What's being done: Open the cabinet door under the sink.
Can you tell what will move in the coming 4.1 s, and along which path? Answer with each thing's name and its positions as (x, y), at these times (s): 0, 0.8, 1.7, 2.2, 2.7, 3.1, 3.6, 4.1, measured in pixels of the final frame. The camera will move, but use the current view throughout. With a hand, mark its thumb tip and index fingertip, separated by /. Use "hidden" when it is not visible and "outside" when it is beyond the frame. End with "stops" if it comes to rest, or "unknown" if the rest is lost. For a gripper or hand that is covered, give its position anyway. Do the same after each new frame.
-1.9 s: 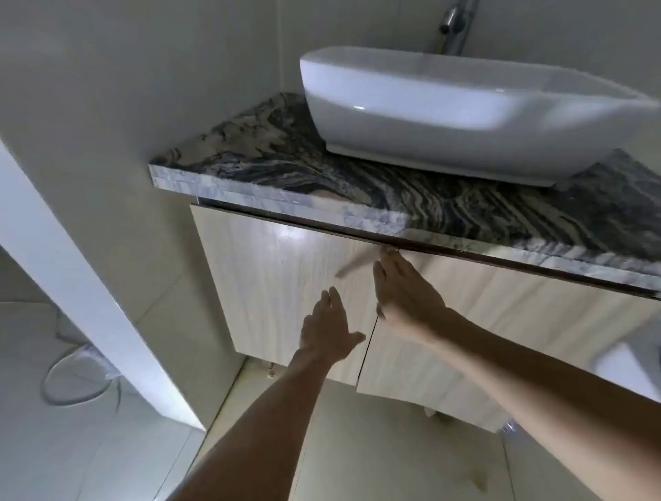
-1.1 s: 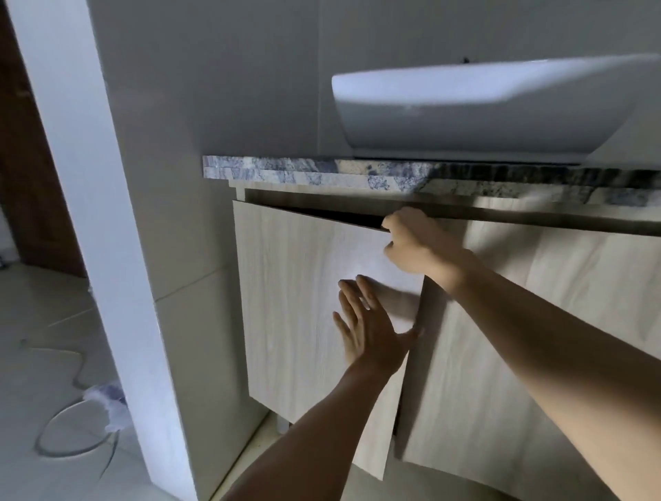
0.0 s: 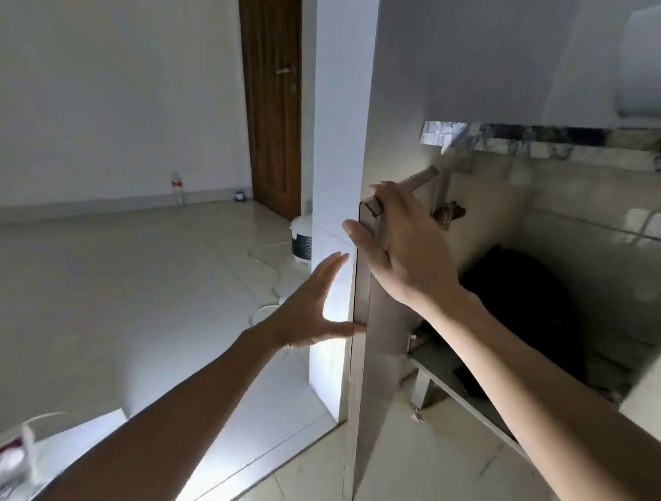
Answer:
light wood cabinet door (left-hinged): (387, 331) (351, 313) (386, 279) stops
light wood cabinet door (right-hinged): (646, 398) (646, 398) (646, 398) outside outside outside outside hidden
left hand: (369, 324)/(350, 251) (271, 276)/(258, 271) (564, 343)/(562, 328) outside outside outside outside unknown
right hand: (349, 217)/(369, 192) (257, 206)/(286, 174) outside outside outside outside unknown

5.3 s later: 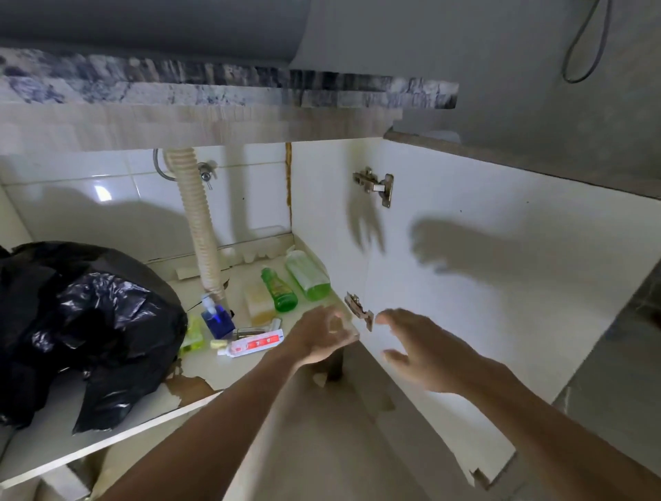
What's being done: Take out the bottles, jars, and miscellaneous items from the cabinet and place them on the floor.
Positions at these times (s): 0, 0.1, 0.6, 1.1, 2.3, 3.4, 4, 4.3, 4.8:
large green bottle with white pump: (307, 274) (307, 274) (307, 274) (303, 272) (320, 333) (331, 436) (327, 441) stops
left hand: (352, 331)/(344, 316) (333, 333)/(324, 323) (306, 322)/(298, 312) (299, 263)/(296, 270) (317, 298)/(314, 313) (341, 463)/(331, 415) (268, 353)/(260, 348) (267, 300)/(252, 292) (271, 288)/(232, 284)
right hand: (382, 346)/(375, 317) (386, 385)/(381, 366) (317, 297)/(320, 285) (300, 276)/(312, 282) (328, 355)/(334, 346) (342, 452)/(337, 426) (320, 341)/(322, 333) (282, 298)/(286, 292) (277, 304)/(287, 297)

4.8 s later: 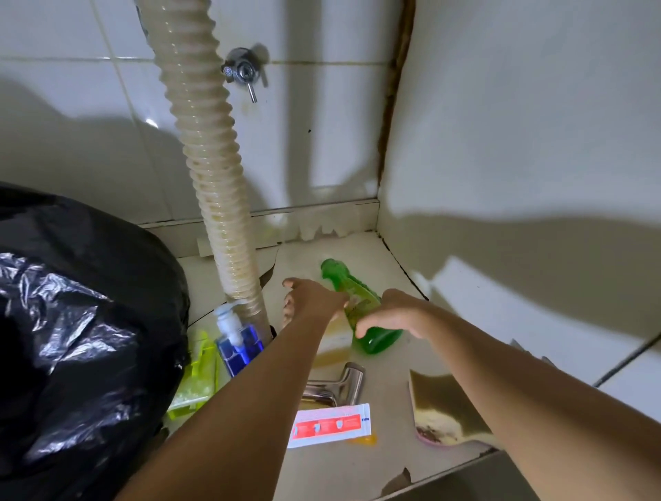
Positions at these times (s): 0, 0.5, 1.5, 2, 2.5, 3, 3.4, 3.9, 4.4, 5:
green dish soap bottle with white cap: (359, 307) (413, 330) outside outside outside outside outside outside stops
square pale yellow pump bottle: (330, 336) (331, 316) outside outside outside outside outside stops
small lime-yellow bottle: (194, 379) (194, 379) (194, 379) (194, 379) (194, 379) (194, 379) (194, 379) (194, 379) (194, 358) (207, 358)
left hand: (345, 300)/(279, 280) (352, 281)/(295, 268) outside outside outside outside outside outside (182, 403)/(190, 376) (203, 375)/(169, 354)
right hand: (356, 335)/(372, 317) (418, 345)/(413, 340) outside outside outside outside outside outside (242, 391)/(268, 367) (225, 358)/(249, 334)

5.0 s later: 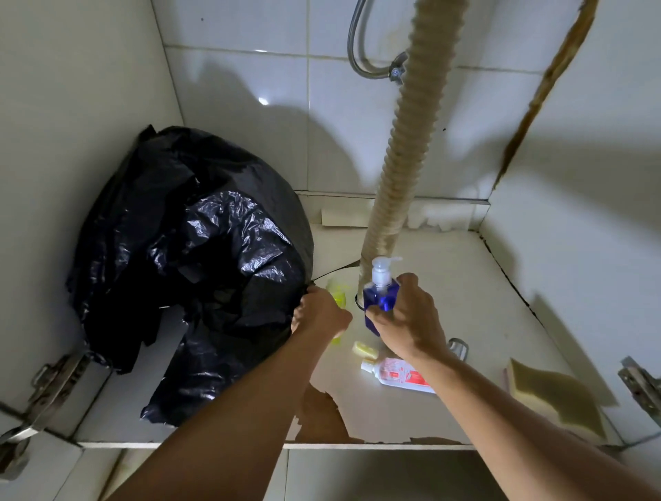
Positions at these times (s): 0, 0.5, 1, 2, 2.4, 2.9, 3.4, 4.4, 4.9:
small lime-yellow bottle: (337, 305) (359, 398) outside outside outside outside stops
small blue pump bottle: (380, 300) (536, 404) outside outside outside stops
toothpaste tube and yellow toothbrush: (403, 375) (403, 375) (403, 375) (403, 375) (403, 375) (403, 375) (403, 375) (431, 392) (416, 397)
chrome bidet sprayer head: (455, 349) (455, 349) (455, 349) (455, 349) (455, 349) (455, 349) (455, 349) (435, 359) (435, 358)
left hand: (337, 316)/(310, 295) (377, 403)/(364, 383) outside outside outside outside (402, 413)/(391, 373) (420, 388)/(420, 355) (403, 393)/(411, 358)
right hand: (371, 305)/(392, 292) (530, 405)/(556, 341) outside outside outside outside (551, 478)/(544, 471) (458, 369)/(448, 349) (452, 385)/(450, 356)

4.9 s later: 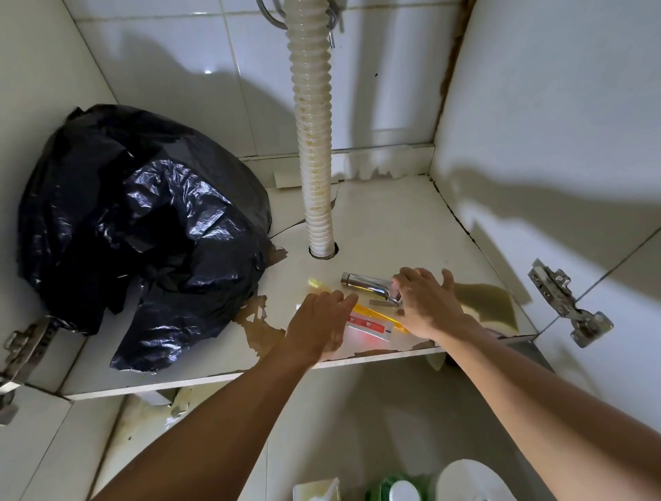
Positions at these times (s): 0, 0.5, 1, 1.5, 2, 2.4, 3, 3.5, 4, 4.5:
toothpaste tube and yellow toothbrush: (362, 323) (360, 321) (358, 326) (338, 414) outside outside outside outside outside hidden
chrome bidet sprayer head: (374, 287) (394, 289) (409, 299) (488, 357) outside outside outside outside outside hidden
left hand: (349, 322)/(356, 292) (331, 304)/(343, 292) (323, 320)/(335, 316) (313, 424)/(312, 419) outside outside outside outside outside outside/(292, 470)
right hand: (393, 309)/(391, 286) (402, 310)/(409, 295) (407, 313)/(425, 308) (464, 347)/(512, 376) outside/(511, 484) outside outside outside outside (394, 496)/outside

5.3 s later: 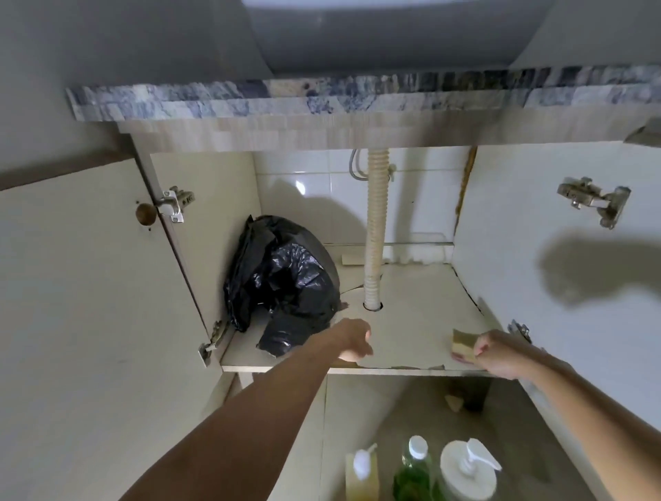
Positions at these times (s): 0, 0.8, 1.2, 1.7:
left hand: (372, 349)/(368, 333) (379, 346)/(370, 327) (402, 292)/(402, 277) (399, 275)/(393, 273)
right hand: (481, 358)/(479, 365) (475, 353)/(473, 336) (463, 341)/(465, 333) (456, 328)/(458, 329)

